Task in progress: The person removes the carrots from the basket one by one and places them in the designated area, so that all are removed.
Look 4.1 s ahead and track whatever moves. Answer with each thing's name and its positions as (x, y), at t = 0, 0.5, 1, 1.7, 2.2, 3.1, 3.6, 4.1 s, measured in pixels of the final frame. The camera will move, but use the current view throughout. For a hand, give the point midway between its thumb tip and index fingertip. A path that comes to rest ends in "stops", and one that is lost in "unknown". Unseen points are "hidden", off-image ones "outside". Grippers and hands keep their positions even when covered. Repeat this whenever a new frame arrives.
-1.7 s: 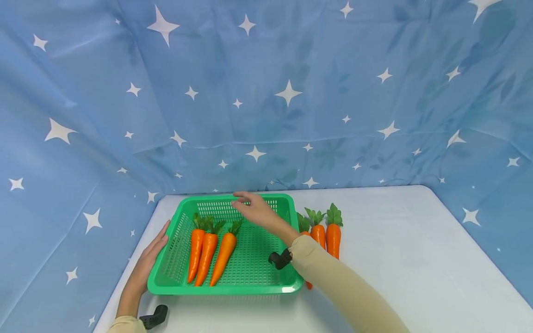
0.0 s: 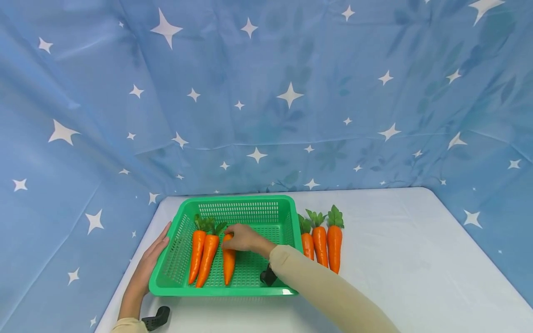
light orange carrot: (229, 256) (234, 256) (230, 249) (246, 228) (269, 224) (312, 230) (336, 239) (352, 244)
right hand: (225, 242) (230, 243) (227, 236) (244, 212) (266, 207) (309, 212) (335, 220) (352, 226)

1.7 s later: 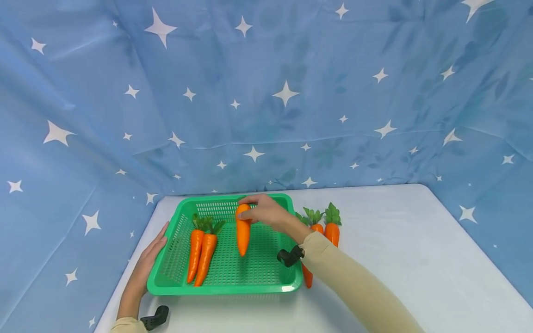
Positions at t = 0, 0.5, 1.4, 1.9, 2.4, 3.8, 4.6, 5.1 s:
light orange carrot: (243, 227) (266, 222) (308, 227) (332, 236) (348, 241) stops
right hand: (241, 211) (263, 205) (306, 210) (332, 217) (349, 224) (348, 224) (349, 208) (335, 196)

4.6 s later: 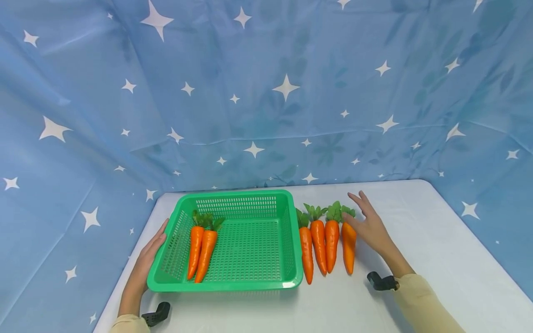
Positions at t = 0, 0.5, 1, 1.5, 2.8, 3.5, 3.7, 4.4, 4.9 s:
right hand: (350, 204) (336, 192) (311, 177) (280, 173) (219, 204) (209, 227) (207, 230) (205, 237) (206, 237)

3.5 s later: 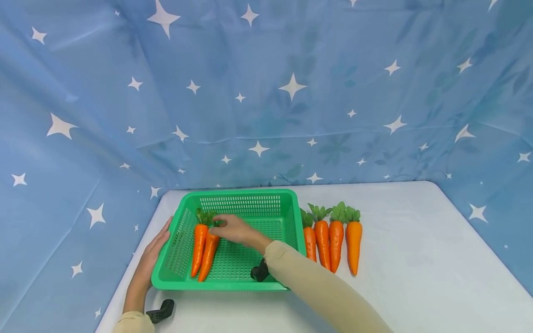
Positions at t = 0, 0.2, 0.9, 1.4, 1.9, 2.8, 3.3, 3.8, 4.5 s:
slender curved orange carrot: (209, 253) (210, 253) (209, 254) (210, 252) (211, 246) (247, 216) (278, 216) (305, 220) (344, 234)
right hand: (213, 226) (211, 229) (209, 235) (210, 235) (210, 228) (246, 196) (278, 193) (306, 196) (346, 211)

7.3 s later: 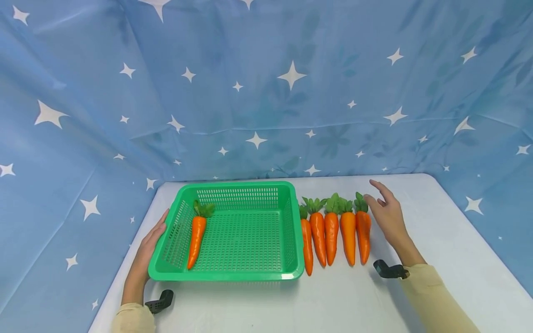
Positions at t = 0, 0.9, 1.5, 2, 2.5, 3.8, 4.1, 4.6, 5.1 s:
right hand: (374, 187) (330, 165) (284, 162) (247, 172) (219, 188) (199, 220) (196, 220) (194, 226) (191, 227)

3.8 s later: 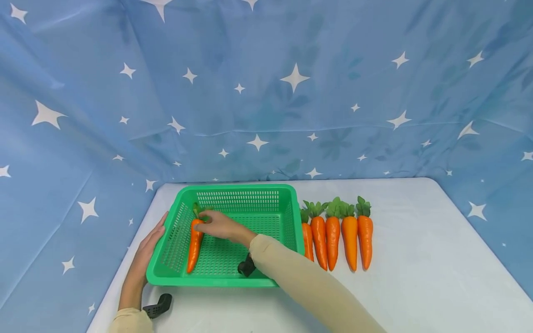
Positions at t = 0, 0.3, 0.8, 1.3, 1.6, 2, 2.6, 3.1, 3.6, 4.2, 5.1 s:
deep orange carrot: (195, 244) (197, 242) (197, 243) (192, 246) (191, 245) (192, 240) (204, 226) (224, 214) (253, 207) (288, 211) (352, 234)
right hand: (198, 222) (196, 223) (193, 229) (190, 230) (190, 230) (191, 225) (203, 209) (223, 195) (253, 188) (287, 190) (351, 210)

